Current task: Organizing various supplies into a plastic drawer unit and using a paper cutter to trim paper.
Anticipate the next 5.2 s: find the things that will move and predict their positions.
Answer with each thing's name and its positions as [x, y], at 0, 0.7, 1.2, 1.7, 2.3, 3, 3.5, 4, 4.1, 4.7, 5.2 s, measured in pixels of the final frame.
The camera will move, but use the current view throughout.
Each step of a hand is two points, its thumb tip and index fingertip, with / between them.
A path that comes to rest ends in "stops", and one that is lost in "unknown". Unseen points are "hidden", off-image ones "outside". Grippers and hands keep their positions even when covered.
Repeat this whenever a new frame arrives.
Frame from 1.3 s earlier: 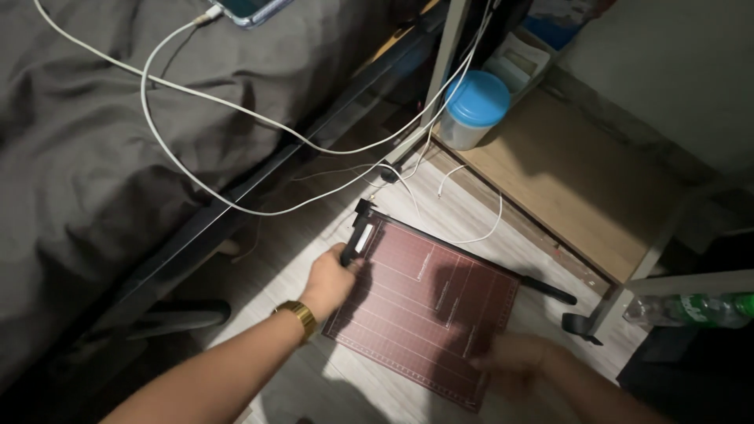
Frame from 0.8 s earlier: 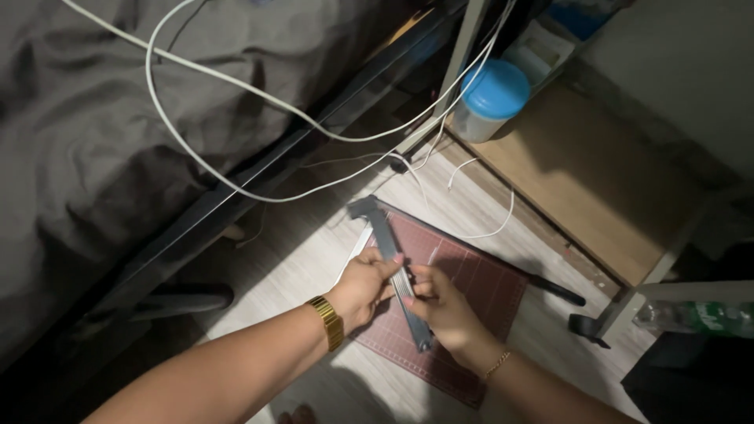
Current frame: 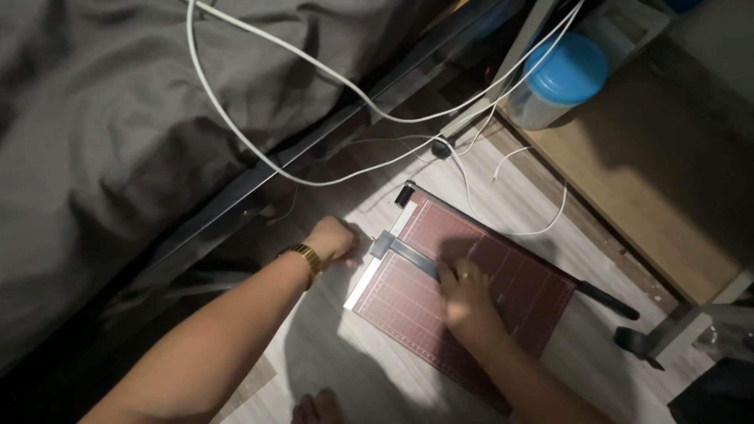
dark gray T-shaped paper guide: [434, 270] [451, 274] [450, 275] [447, 277] [458, 263] [461, 267] [463, 267] [463, 269] [463, 271] [453, 277] [451, 274]
left hand: [364, 248]/[366, 247] [390, 246]/[386, 238] [390, 245]/[381, 243] [386, 238]/[382, 244] [401, 211]/[393, 234] [399, 214]/[396, 226] [399, 214]/[393, 224] [400, 218]/[391, 228] [401, 217]/[391, 230] [396, 224]/[382, 239] [382, 231]/[384, 244]
right hand: [443, 288]/[438, 261] [428, 273]/[417, 248] [401, 277]/[399, 242] [423, 264]/[404, 240] [434, 251]/[425, 220] [434, 251]/[427, 221] [436, 250]/[431, 219] [436, 252]/[428, 224] [435, 254]/[427, 226] [427, 261]/[419, 234] [431, 260]/[405, 238]

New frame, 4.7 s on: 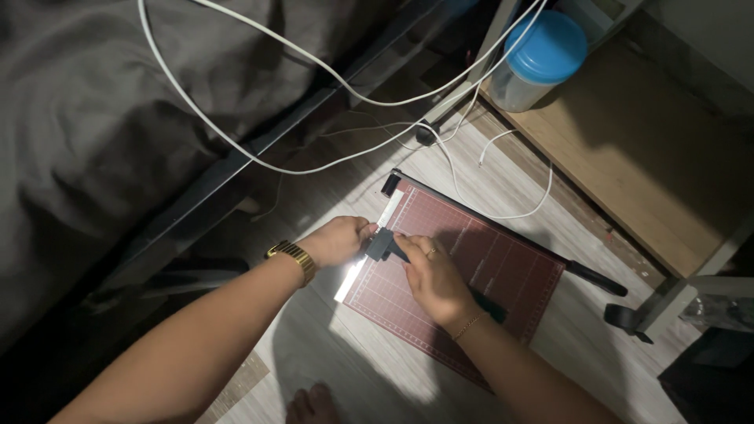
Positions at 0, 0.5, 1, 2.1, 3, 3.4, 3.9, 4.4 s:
left hand: [376, 225]/[362, 241] [363, 232]/[366, 245] [372, 246]/[364, 244] [370, 232]/[366, 245] [369, 231]/[360, 248] [369, 234]/[361, 249] [369, 237]/[362, 246] [369, 241]/[362, 247]
right hand: [409, 262]/[398, 235] [414, 260]/[385, 239] [394, 270]/[382, 242] [381, 286]/[377, 249] stops

